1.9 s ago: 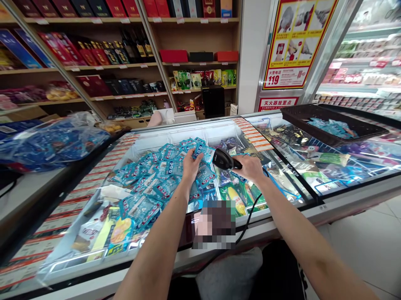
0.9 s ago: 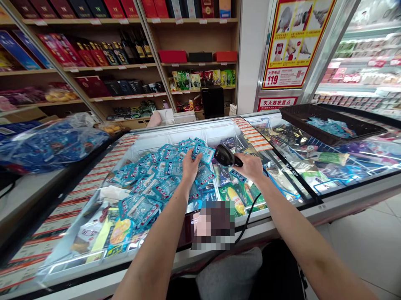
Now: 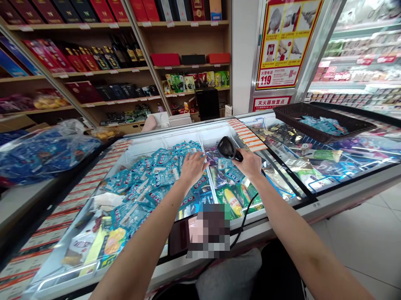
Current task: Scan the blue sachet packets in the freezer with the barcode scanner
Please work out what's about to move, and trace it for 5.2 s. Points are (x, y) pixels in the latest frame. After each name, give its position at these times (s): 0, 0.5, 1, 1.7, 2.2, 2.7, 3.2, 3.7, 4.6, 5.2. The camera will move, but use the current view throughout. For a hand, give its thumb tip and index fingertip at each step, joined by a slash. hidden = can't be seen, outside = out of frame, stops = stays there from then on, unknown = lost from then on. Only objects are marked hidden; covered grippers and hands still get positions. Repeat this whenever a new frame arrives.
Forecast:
black barcode scanner: (229, 149) (234, 146) (234, 145) (221, 159) (219, 163) (219, 163) (219, 163) (226, 153) (235, 147) (238, 145)
blue sachet packet: hidden (227, 163) (224, 159) (199, 155) (199, 156) (199, 156) (199, 156) (202, 156) hidden hidden
left hand: (208, 163)/(209, 159) (211, 160)/(212, 158) (225, 163)/(223, 152) (195, 151)/(193, 150) (197, 153)/(193, 152) (197, 154)/(191, 150) (197, 154)/(192, 149) (201, 154)/(197, 151) (213, 169)/(213, 161) (236, 172)/(227, 168)
right hand: (235, 159)/(237, 151) (237, 155)/(241, 149) (238, 154)/(242, 148) (229, 166)/(228, 158) (227, 170)/(225, 160) (227, 170)/(226, 161) (227, 170)/(226, 161) (232, 162)/(234, 154) (239, 156)/(243, 150) (241, 154)/(245, 150)

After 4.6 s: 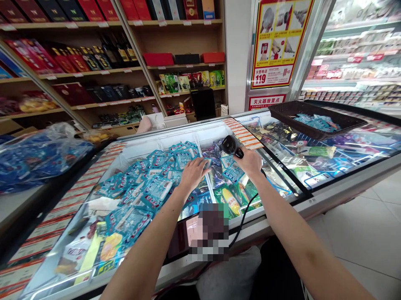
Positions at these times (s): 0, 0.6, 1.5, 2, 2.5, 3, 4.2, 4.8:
black barcode scanner: (231, 147) (234, 145) (225, 152) (220, 158) (219, 160) (218, 160) (236, 143) (235, 143)
blue sachet packet: (232, 173) (234, 172) (208, 159) (204, 159) (203, 158) (203, 158) hidden hidden
left hand: (209, 170)/(210, 161) (232, 171)/(224, 168) (207, 164)/(202, 156) (203, 162)/(200, 154) (202, 161)/(199, 154) (202, 161)/(199, 154) (213, 158)/(211, 160) (224, 162)/(218, 159)
right hand: (235, 155)/(239, 150) (237, 154)/(241, 149) (230, 161)/(233, 153) (228, 166)/(228, 158) (227, 168)/(227, 160) (227, 167)/(227, 160) (238, 152)/(242, 147) (238, 152)/(242, 147)

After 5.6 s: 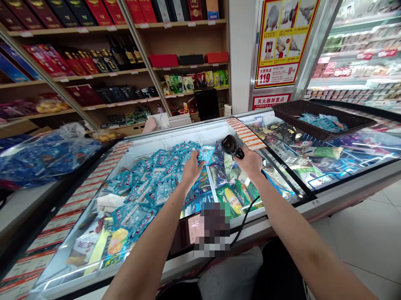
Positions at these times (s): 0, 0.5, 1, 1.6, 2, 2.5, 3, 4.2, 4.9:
black barcode scanner: (231, 147) (219, 158) (216, 161) (216, 161) (216, 162) (215, 161) (216, 161) (220, 159) (224, 158)
left hand: (206, 162)/(201, 156) (199, 161)/(196, 156) stops
right hand: (235, 156)/(239, 150) (227, 167)/(227, 158) (225, 169)/(224, 159) (224, 169)/(223, 160) (224, 169)/(223, 160) (224, 169)/(223, 160) (224, 169)/(223, 161) (228, 167)/(229, 160) (228, 166)/(231, 158)

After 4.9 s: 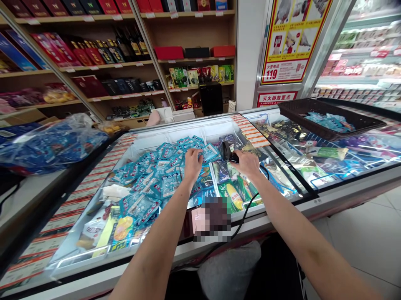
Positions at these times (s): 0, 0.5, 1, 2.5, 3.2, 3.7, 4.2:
left hand: (202, 156)/(203, 151) (201, 157)/(203, 153) (195, 161)/(185, 139) (187, 234)/(182, 204) (192, 227)/(186, 200) (186, 230)/(183, 202) (186, 239)/(184, 206)
right hand: (232, 162)/(235, 154) (229, 163)/(232, 152) (227, 158)/(228, 137) (218, 187)/(223, 167) (220, 185)/(225, 166) (217, 191)/(214, 180) (219, 190)/(216, 180)

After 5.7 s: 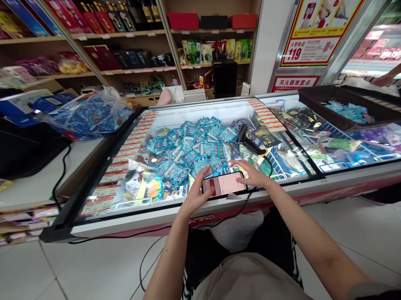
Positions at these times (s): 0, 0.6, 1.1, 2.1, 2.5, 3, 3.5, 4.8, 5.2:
left hand: (214, 188)/(211, 168) (224, 191)/(218, 168) (213, 184)/(209, 167) (188, 175)/(184, 164) (191, 176)/(183, 162) (197, 168)/(190, 154) (198, 162)/(195, 150) (199, 132)/(209, 158) (200, 140)/(215, 156)
right hand: (238, 179)/(230, 162) (240, 175)/(233, 159) (240, 171)/(234, 159) (243, 163)/(238, 158) (242, 163)/(237, 159) (245, 161)/(240, 156) (245, 156)/(243, 143) (236, 126)/(234, 153) (239, 146)/(250, 139)

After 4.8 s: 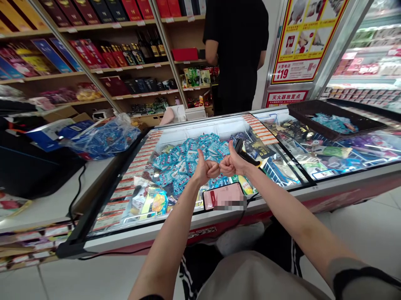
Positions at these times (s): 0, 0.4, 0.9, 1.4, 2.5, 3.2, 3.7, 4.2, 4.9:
black barcode scanner: (240, 149) (240, 151) (223, 145) (198, 148) (213, 148) (213, 151) (216, 153) stops
blue sachet packet: (225, 148) (225, 148) (225, 148) (225, 148) (226, 148) (232, 144) stops
left hand: (201, 151)/(209, 172) (201, 157)/(215, 170) (227, 159)/(226, 158) (202, 157)/(198, 157) (209, 155)/(208, 149) (209, 159)/(207, 153) (211, 160)/(210, 155) stops
right hand: (231, 144)/(230, 167) (236, 159)/(246, 153) (223, 164)/(228, 153) (226, 154)/(229, 145) (224, 154)/(230, 146) (235, 144)/(237, 140) stops

